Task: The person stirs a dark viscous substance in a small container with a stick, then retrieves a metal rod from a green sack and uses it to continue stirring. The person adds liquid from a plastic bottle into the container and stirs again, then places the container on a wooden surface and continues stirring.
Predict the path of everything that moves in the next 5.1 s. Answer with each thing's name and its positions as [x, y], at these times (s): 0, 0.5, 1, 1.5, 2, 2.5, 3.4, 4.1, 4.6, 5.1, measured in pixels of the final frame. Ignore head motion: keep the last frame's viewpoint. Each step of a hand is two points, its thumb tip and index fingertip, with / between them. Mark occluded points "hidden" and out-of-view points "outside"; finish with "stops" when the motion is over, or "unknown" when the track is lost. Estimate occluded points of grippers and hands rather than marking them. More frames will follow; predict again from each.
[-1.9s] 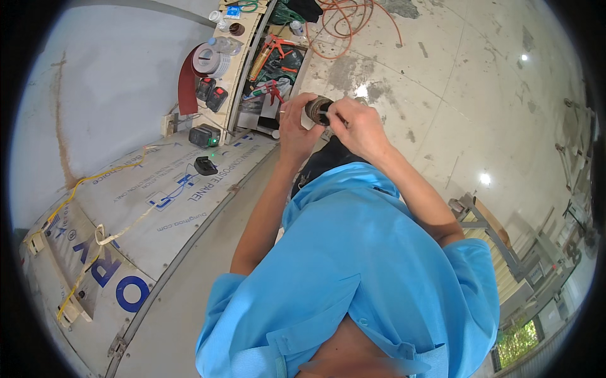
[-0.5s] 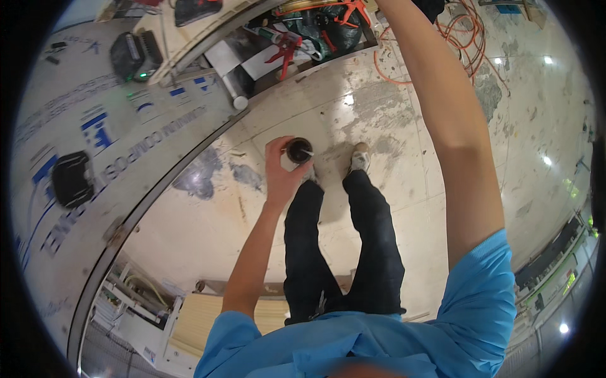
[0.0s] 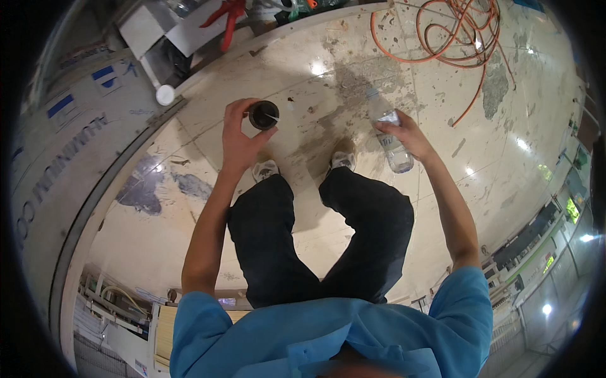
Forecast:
small jar of dark paste: [263, 115] [272, 95] [322, 72] [322, 73] [327, 76] [332, 76] [333, 76] [335, 78] [331, 73] [272, 7]
thin white stirring stick: [272, 117] [279, 97] [331, 77] [332, 77] [337, 85] [343, 79] [345, 79] [347, 80] [325, 48] [289, 3]
clear plastic bottle: [391, 134] [365, 115] [377, 110] [384, 111] [385, 113] [389, 119] [397, 114] [398, 121] [404, 102] outside
left hand: [272, 127]/[257, 99] [278, 106]/[268, 82] [319, 85]/[319, 61] [322, 86]/[320, 61] [329, 91]/[325, 64] [332, 92]/[324, 63] [336, 92]/[326, 63] [338, 95]/[327, 64] [335, 90]/[322, 58] [291, 35]/outside
right hand: [379, 123]/[378, 110] [363, 123]/[368, 116] [384, 106]/[392, 87] [397, 84]/[384, 70] [392, 93]/[381, 69] [398, 97]/[401, 93] [396, 93]/[401, 91] [398, 106]/[404, 107] [394, 85]/[384, 74] unknown

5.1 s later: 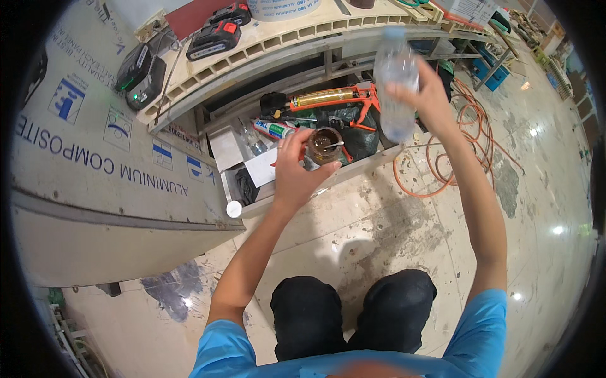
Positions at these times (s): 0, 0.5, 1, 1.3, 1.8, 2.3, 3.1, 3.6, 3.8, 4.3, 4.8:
small jar of dark paste: [325, 146] [294, 132] hidden hidden hidden hidden hidden hidden hidden hidden hidden
thin white stirring stick: [334, 145] [313, 133] hidden hidden hidden hidden hidden hidden hidden hidden hidden
clear plastic bottle: [397, 85] outside outside outside outside outside outside hidden hidden hidden hidden
left hand: [336, 167]/[315, 135] [315, 160]/[279, 105] unknown
right hand: [386, 89]/[389, 63] outside unknown

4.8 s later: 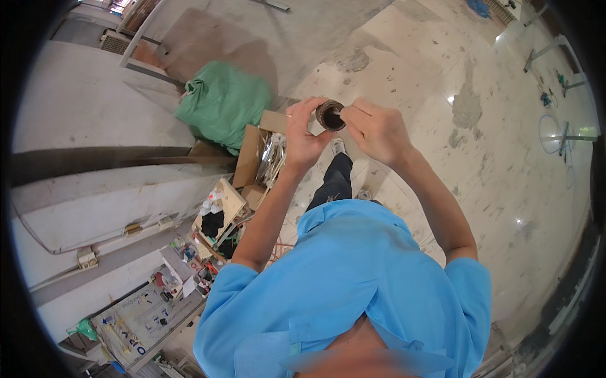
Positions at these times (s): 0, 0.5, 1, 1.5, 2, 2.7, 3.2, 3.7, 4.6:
small jar of dark paste: [330, 115] [329, 26] outside outside outside outside outside outside outside
thin white stirring stick: [338, 114] [333, 24] outside outside outside outside outside outside outside
left hand: [335, 130]/[326, 102] [333, 37]/[325, 16] outside outside outside outside outside outside outside
right hand: [350, 124]/[352, 125] [340, 25]/[343, 23] outside outside outside outside outside outside outside

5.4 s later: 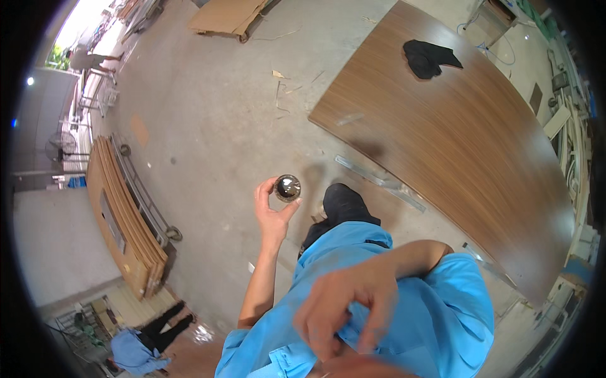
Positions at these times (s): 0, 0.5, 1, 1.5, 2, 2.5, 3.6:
small jar of dark paste: [287, 188] [270, 75] [293, 47] [274, 26] [298, 17] [355, 3] outside
thin white stirring stick: [293, 189] [274, 76] [295, 51] [277, 29] [300, 21] [356, 9] hidden
black cloth: [429, 59] [429, 59] [429, 59] [429, 59] [429, 59] [441, 72] hidden
left hand: [299, 200]/[279, 182] [277, 86]/[268, 68] [288, 59]/[297, 40] [269, 37]/[279, 20] [293, 26]/[302, 13] [346, 8]/outside outside
right hand: [355, 354]/[341, 353] [311, 25]/[289, 25] [369, 139]/[379, 146] [325, 84]/[343, 83] [362, 65]/[381, 69] [434, 70]/[444, 74] outside

